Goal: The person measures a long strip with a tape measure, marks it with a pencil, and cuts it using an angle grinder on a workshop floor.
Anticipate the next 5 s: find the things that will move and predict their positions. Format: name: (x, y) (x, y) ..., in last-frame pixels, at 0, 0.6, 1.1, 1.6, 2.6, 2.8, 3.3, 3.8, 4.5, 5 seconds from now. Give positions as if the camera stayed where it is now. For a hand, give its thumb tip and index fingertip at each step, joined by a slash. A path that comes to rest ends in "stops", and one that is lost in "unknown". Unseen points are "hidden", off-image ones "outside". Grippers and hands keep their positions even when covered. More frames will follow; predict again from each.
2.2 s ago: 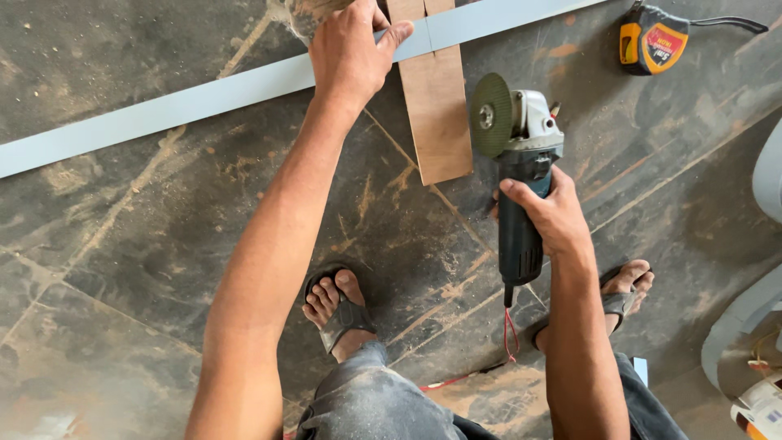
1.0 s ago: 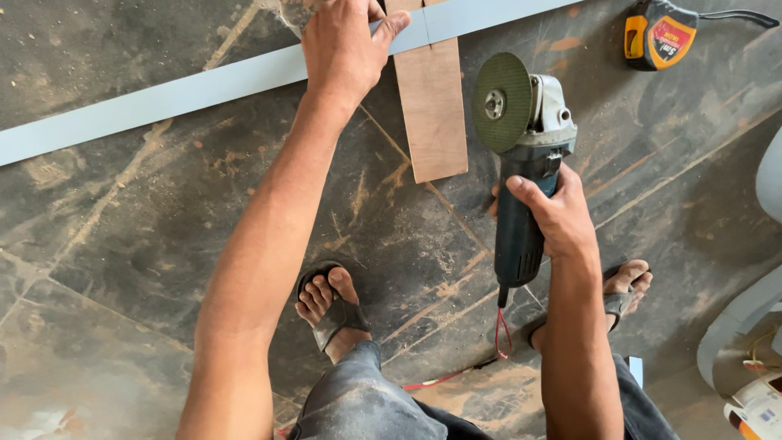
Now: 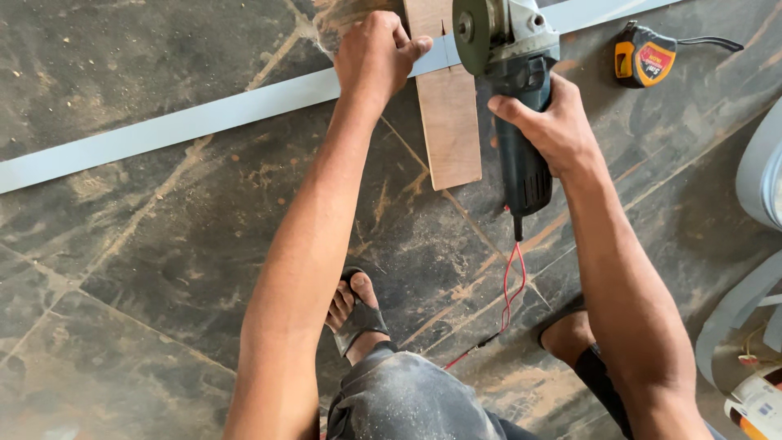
angle grinder: (519, 98) (505, 82) stops
long light-blue metal strip: (220, 115) (196, 115) (196, 114) (201, 114) (206, 115) (206, 114) (207, 112) (211, 113) stops
right hand: (495, 102)/(505, 93) (482, 87)/(491, 80) (483, 87)/(490, 80) (482, 88)/(491, 82) (482, 91)/(490, 84) (484, 91)/(488, 82) (484, 89)/(495, 83) (483, 91)/(491, 84) (486, 98)/(494, 90) (482, 99)/(491, 89)

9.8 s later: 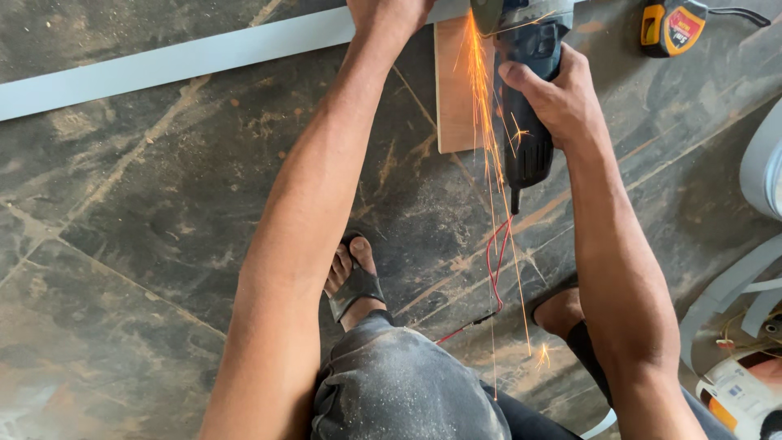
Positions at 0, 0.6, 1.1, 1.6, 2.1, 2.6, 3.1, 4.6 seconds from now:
angle grinder: (529, 64) (542, 59) (567, 113) (548, 136) (550, 126) (550, 125) (551, 132) (538, 137)
long light-blue metal strip: hidden (226, 51) (234, 69) (238, 71) (243, 61) stops
right hand: (507, 69)/(512, 58) (521, 68)/(526, 58) (612, 109)/(548, 115) (533, 148)/(535, 133) (527, 142)/(534, 126) (529, 144)/(538, 127) (575, 133)/(543, 136) (518, 151)/(528, 135)

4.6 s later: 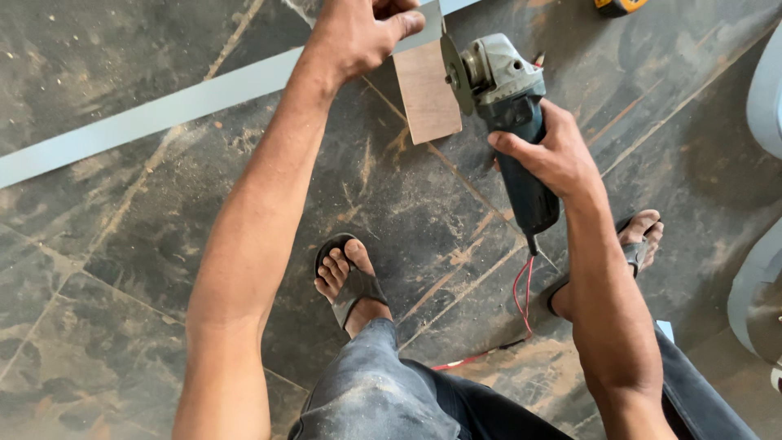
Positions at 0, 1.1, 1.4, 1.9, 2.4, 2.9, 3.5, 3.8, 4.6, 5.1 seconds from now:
angle grinder: (513, 122) (510, 111) (508, 110) (505, 97) (504, 110) (506, 93) (507, 106) (517, 103) (508, 106) (506, 92)
long light-blue metal strip: (224, 92) (210, 91) (203, 95) (200, 97) (205, 91) (207, 96) stops
left hand: (421, 23)/(411, 21) (406, 10)/(397, 7) (405, 12)/(400, 12) (408, 14)/(403, 14) (401, 6)/outside (406, 17)/(400, 12) (405, 8)/(383, 20) (412, 6)/(386, 13) (414, 13)/(404, 9) (410, 15)/(400, 10)
right hand: (493, 139)/(505, 121) (523, 104)/(507, 104) (524, 115)/(504, 101) (514, 109)/(504, 97) (507, 116)/(502, 107) (515, 104)/(504, 93) (513, 117)/(505, 106) (536, 95)/(515, 102) (524, 116)/(508, 103) (520, 105)/(509, 93)

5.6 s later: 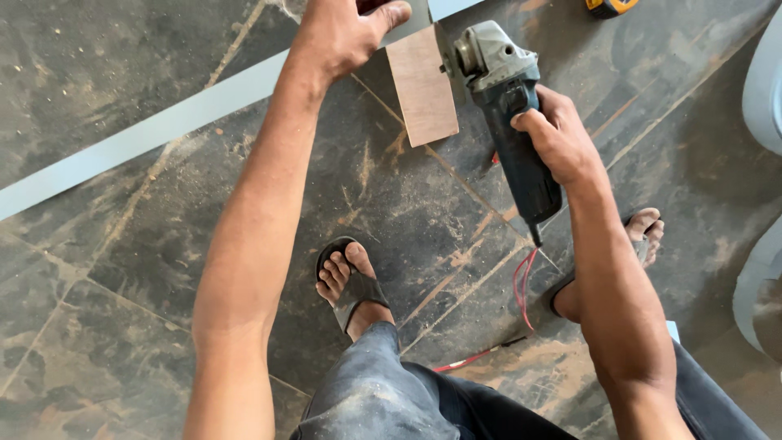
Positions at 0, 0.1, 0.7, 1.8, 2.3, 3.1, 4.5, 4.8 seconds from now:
angle grinder: (510, 112) (517, 107) (512, 86) (514, 75) (504, 65) (528, 85) (539, 109) (498, 103)
long light-blue metal strip: (220, 112) (220, 104) (213, 121) (216, 109) (220, 121) (219, 113) (211, 135) (209, 136)
left hand: (408, 11)/(387, 12) (405, 13)/(384, 21) (402, 32)/(396, 31) (389, 13)/(379, 17) (399, 30)/(406, 29) (380, 14)/(379, 22) (391, 49)/(384, 48) (386, 40)/(375, 51)
right hand: (522, 118)/(510, 109) (528, 112)/(514, 105) (499, 120)/(548, 82) (506, 118)/(553, 76) (512, 109)/(555, 56) (512, 120)/(559, 78) (532, 106)/(538, 98) (488, 142)/(528, 103)

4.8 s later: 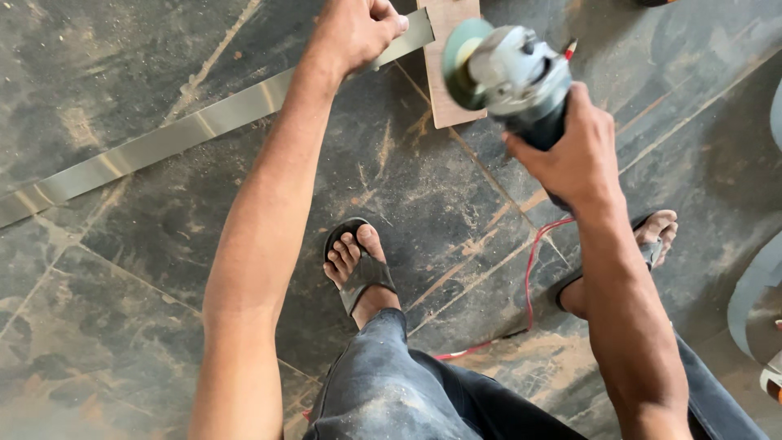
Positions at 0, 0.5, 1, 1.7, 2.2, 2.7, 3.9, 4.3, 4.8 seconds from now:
angle grinder: (523, 95) (488, 103) (484, 103) (495, 94) (502, 106) (501, 98) (612, 139) (636, 146) (637, 181)
long light-blue metal strip: (220, 116) (219, 117) (224, 114) (228, 127) (231, 108) (235, 111) (181, 149) stops
long light-blue metal strip: hidden hidden hidden hidden hidden hidden outside (543, 9) (524, 66)
left hand: (407, 23)/(394, 34) (406, 21)/(393, 34) (407, 21)/(393, 33) (411, 46)/(411, 44) (395, 14)/(384, 22) (399, 22)/(388, 25) outside outside (502, 90)/(485, 98)
right hand: (509, 136)/(554, 97) (487, 148)/(530, 109) (483, 149)/(524, 109) (495, 139)/(540, 102) (497, 151)/(542, 112) (500, 148)/(540, 102) (588, 150)/(599, 132) (621, 158)/(615, 140) (651, 195)/(615, 165)

